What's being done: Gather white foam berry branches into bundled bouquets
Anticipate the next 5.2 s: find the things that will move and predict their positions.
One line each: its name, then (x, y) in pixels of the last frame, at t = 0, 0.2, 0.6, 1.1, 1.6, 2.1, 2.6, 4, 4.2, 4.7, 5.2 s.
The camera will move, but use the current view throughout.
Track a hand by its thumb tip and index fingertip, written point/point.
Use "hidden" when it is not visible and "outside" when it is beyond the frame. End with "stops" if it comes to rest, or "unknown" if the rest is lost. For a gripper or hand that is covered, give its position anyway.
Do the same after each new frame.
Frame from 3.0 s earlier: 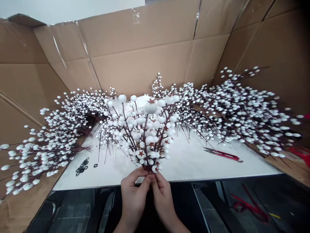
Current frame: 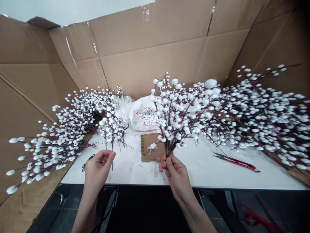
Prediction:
bouquet of white berry branches: (178, 116) (160, 95) (162, 92) (179, 82) (181, 81) (192, 93) (180, 94) (180, 107) (176, 110) (148, 125) (145, 129)
white berry branch: (112, 131) (125, 128) (123, 130) (127, 127) (136, 128) (141, 133) (141, 136) (118, 137) (115, 134) hidden hidden
left hand: (115, 153)/(113, 155) (125, 160)/(123, 163) (124, 164)/(124, 168) (129, 164)/(127, 167) (132, 164)/(130, 168) (145, 167)/(145, 170) (144, 168)/(146, 172) (147, 166)/(146, 167) (143, 161)/(142, 161) (144, 159)/(145, 158) unknown
right hand: (166, 155)/(162, 159) (148, 142)/(144, 149) (146, 144)/(142, 150) (150, 145)/(145, 152) (154, 144)/(152, 152) (153, 146)/(150, 153) (150, 148)/(147, 155) (157, 147)/(153, 149) (157, 151)/(152, 154) (149, 162)/(145, 168) (149, 168)/(144, 175)

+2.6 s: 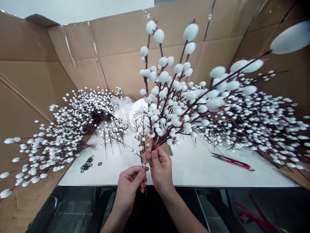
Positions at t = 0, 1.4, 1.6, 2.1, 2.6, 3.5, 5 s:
bouquet of white berry branches: (182, 96) (182, 109) (177, 112) (149, 126) (147, 130) (156, 132) (176, 123)
white berry branch: (143, 137) (120, 137) (117, 135) hidden hidden hidden hidden
left hand: (146, 168)/(148, 173) (149, 166)/(148, 168) (145, 161)/(144, 162) (146, 160)/(147, 159) unknown
right hand: (153, 148)/(149, 155) (159, 147)/(154, 150) (159, 152)/(154, 154) (151, 163)/(147, 169) (151, 168)/(146, 176) (157, 175)/(151, 187) (169, 162)/(165, 168)

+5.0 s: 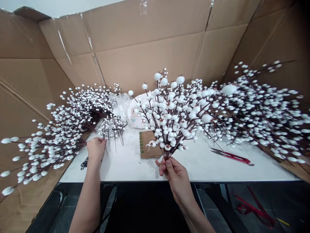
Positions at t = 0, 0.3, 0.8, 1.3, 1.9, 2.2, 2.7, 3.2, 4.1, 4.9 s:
bouquet of white berry branches: (174, 118) (175, 119) (173, 117) (165, 115) (157, 120) (179, 115) (152, 132) (174, 116) (157, 122) (141, 130)
white berry branch: (105, 129) (105, 129) (103, 117) (120, 128) (125, 135) (108, 132) (111, 135) (114, 138) (125, 126) hidden
left hand: (107, 139)/(105, 143) (108, 142)/(105, 146) (108, 139)/(107, 142) (139, 152)/(139, 157) (152, 162)/(153, 166) (139, 155)/(138, 151) (144, 159)/(142, 164) (143, 157)/(141, 154) (142, 152)/(139, 147) (146, 167)/(145, 171)
right hand: (167, 158)/(163, 165) (167, 159)/(163, 166) (166, 156)/(161, 163) (156, 155)/(150, 159) (154, 157)/(150, 157) (161, 155)/(156, 161) (155, 164)/(151, 172) (162, 152)/(156, 158) (153, 159)/(147, 166) (150, 167)/(145, 174)

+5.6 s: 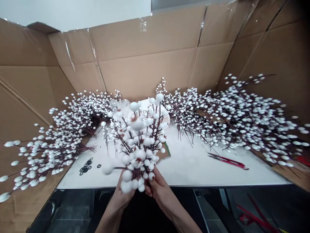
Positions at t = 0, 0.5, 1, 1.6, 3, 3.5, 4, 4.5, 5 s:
bouquet of white berry branches: (138, 141) (137, 137) (142, 134) (139, 136) (179, 122) (174, 119) (163, 114) (150, 106) (148, 101)
right hand: (147, 172)/(143, 168) (148, 173)/(144, 182) (152, 175)/(142, 173) (150, 179)/(145, 189) (170, 158)/(167, 165) (170, 155)/(171, 163) (156, 158)/(155, 168) (151, 157)/(149, 170) (151, 149)/(150, 161)

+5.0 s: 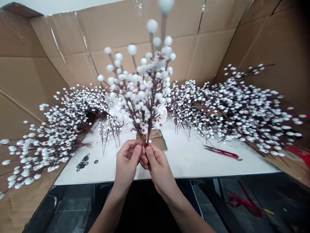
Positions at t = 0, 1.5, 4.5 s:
bouquet of white berry branches: (143, 94) (145, 109) (128, 126)
left hand: (141, 143)/(142, 145) (143, 150)/(146, 150) (147, 163)/(143, 172)
right hand: (147, 144)/(145, 156) (144, 159)/(147, 172) (145, 179)/(151, 196)

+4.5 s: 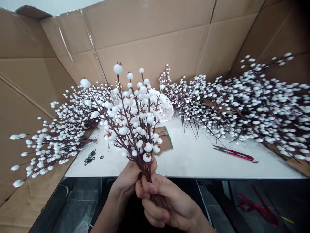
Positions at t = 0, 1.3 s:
left hand: (151, 161)/(147, 169) (160, 170)/(154, 176)
right hand: (149, 177)/(154, 194) (158, 190)/(167, 198)

